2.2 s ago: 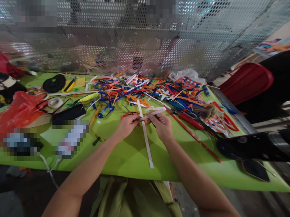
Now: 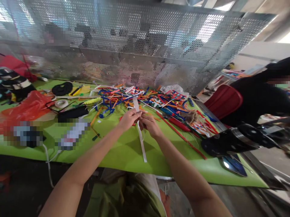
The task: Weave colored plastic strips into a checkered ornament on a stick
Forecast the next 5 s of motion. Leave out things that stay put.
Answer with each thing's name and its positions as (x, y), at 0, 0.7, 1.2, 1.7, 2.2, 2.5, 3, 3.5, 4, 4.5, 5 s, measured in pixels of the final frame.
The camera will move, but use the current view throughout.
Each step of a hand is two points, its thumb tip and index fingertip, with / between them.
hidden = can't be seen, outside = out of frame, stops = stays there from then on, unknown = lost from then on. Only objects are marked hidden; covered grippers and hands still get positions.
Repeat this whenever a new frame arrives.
shorter curved white plastic strip: (138, 112) (142, 112) (142, 109) (136, 108) (139, 109) (141, 111) (139, 111) (143, 112) (141, 114) (148, 110) (130, 105)
long straight white plastic strip: (140, 135) (140, 135) (140, 135) (140, 135) (140, 135) (140, 135) (132, 135) (130, 129) (130, 126) stops
left hand: (141, 111)/(145, 113) (138, 113)/(137, 116) (138, 112)/(137, 117) (137, 111)/(135, 118) (136, 115)/(136, 116) (136, 115)/(136, 117) (137, 116)/(136, 119) (141, 118)/(141, 120) (139, 118)/(139, 121) (139, 118)/(138, 120) (127, 109)/(128, 111)
right hand: (139, 117)/(138, 122) (138, 116)/(139, 120) (138, 116)/(140, 120) (138, 116)/(140, 121) (139, 116)/(138, 120) (138, 117)/(138, 121) (138, 115)/(139, 116) (141, 113)/(144, 117) (141, 115)/(143, 119) (141, 114)/(141, 118) (143, 120)/(145, 120)

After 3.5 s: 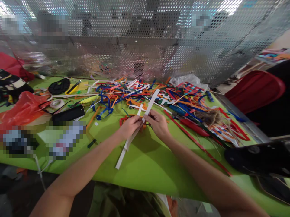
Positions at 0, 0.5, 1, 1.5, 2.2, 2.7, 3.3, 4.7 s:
shorter curved white plastic strip: (144, 119) (142, 121) (150, 115) (126, 109) (146, 126) stops
long straight white plastic strip: (129, 137) (127, 136) (127, 136) (127, 136) (127, 136) (137, 135) stops
dark green plastic strip: (152, 129) (152, 129) (152, 129) (152, 129) hidden hidden (147, 114) (144, 114)
left hand: (143, 121)/(143, 124) (142, 121)/(141, 125) (141, 120)/(141, 123) (127, 109)/(128, 112) (130, 118)/(133, 118) (123, 114)/(129, 115) (137, 123)/(143, 125) (141, 119)/(141, 119)
right hand: (144, 115)/(147, 120) (143, 118)/(146, 123) (143, 117)/(143, 121) (146, 122)/(149, 121) (146, 121)/(148, 122) (149, 118)/(144, 116) (149, 108)/(149, 108) (148, 109)/(147, 111)

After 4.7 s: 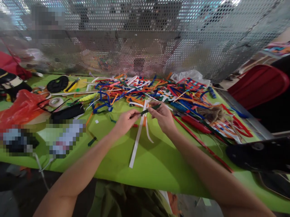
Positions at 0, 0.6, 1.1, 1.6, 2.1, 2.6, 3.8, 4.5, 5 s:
right hand: (149, 106)/(148, 108) (145, 114)/(142, 112) (145, 115)/(143, 117) (145, 114)/(142, 116) (144, 113)/(141, 113) (143, 113)/(143, 115) (143, 113)/(145, 112) (144, 115)/(144, 118) (146, 115)/(145, 118)

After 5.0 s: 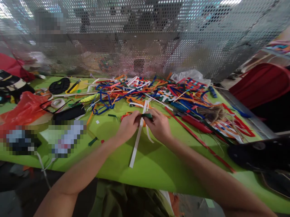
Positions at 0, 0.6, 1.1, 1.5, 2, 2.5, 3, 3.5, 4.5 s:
dark green plastic strip: (147, 116) (158, 104) (163, 105) (163, 106) (164, 104) (164, 103) (174, 99) (168, 97) (140, 119)
left hand: (139, 117)/(141, 120) (138, 114)/(139, 117) (140, 117)/(143, 117) (138, 116)/(143, 116) (139, 116)/(140, 117) (140, 115)/(138, 119) (142, 117)/(142, 120) (146, 121)/(144, 124) (125, 113)/(122, 114)
right hand: (146, 115)/(145, 118) (156, 103)/(158, 108) (146, 109)/(148, 115) (147, 109)/(148, 115) (149, 108)/(150, 112) (149, 108)/(149, 111) (149, 107)/(150, 113) (148, 108)/(151, 114) (139, 125)/(149, 129)

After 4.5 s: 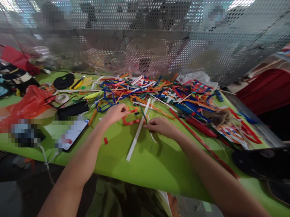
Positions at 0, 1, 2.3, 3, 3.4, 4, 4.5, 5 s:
dark green plastic strip: (145, 119) (148, 139) stops
red strip joined to an orange strip: (131, 117) (146, 124) (149, 126) (142, 127) (145, 129) (153, 127) (151, 128) (143, 118)
left hand: (129, 112)/(125, 113) (145, 119)/(141, 120) (151, 119)/(150, 122) (148, 114)/(144, 119) (151, 115)/(145, 121) (149, 114)/(144, 117) (145, 115)/(143, 118) (135, 108)/(133, 110)
right hand: (143, 125)/(152, 130) (154, 110)/(154, 110) (151, 111)/(152, 116) (149, 118)/(146, 114) (151, 117)/(148, 120) (147, 116)/(147, 117) (145, 117)/(147, 116) (149, 117)/(148, 107)

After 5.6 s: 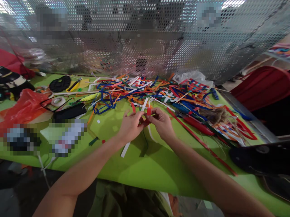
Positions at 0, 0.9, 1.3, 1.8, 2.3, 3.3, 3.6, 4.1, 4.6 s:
red strip joined to an orange strip: (143, 119) (141, 122) (143, 120) (144, 117) (144, 117) (142, 118) (143, 115) (143, 116) (140, 113)
left hand: (146, 122)/(147, 116) (141, 121)/(144, 120) (141, 119)/(143, 121) (145, 119)/(147, 119) (145, 121)/(150, 116) (145, 117)/(144, 120) (141, 114)/(141, 117) (140, 115)/(140, 117) (139, 112)/(138, 112)
right hand: (146, 115)/(148, 114) (147, 118)/(143, 116) (146, 116)/(147, 119) (148, 112)/(150, 116) (152, 112)/(152, 114) (146, 114)/(150, 119) (157, 103)/(160, 108) (154, 101)/(157, 105) (145, 113)/(145, 110)

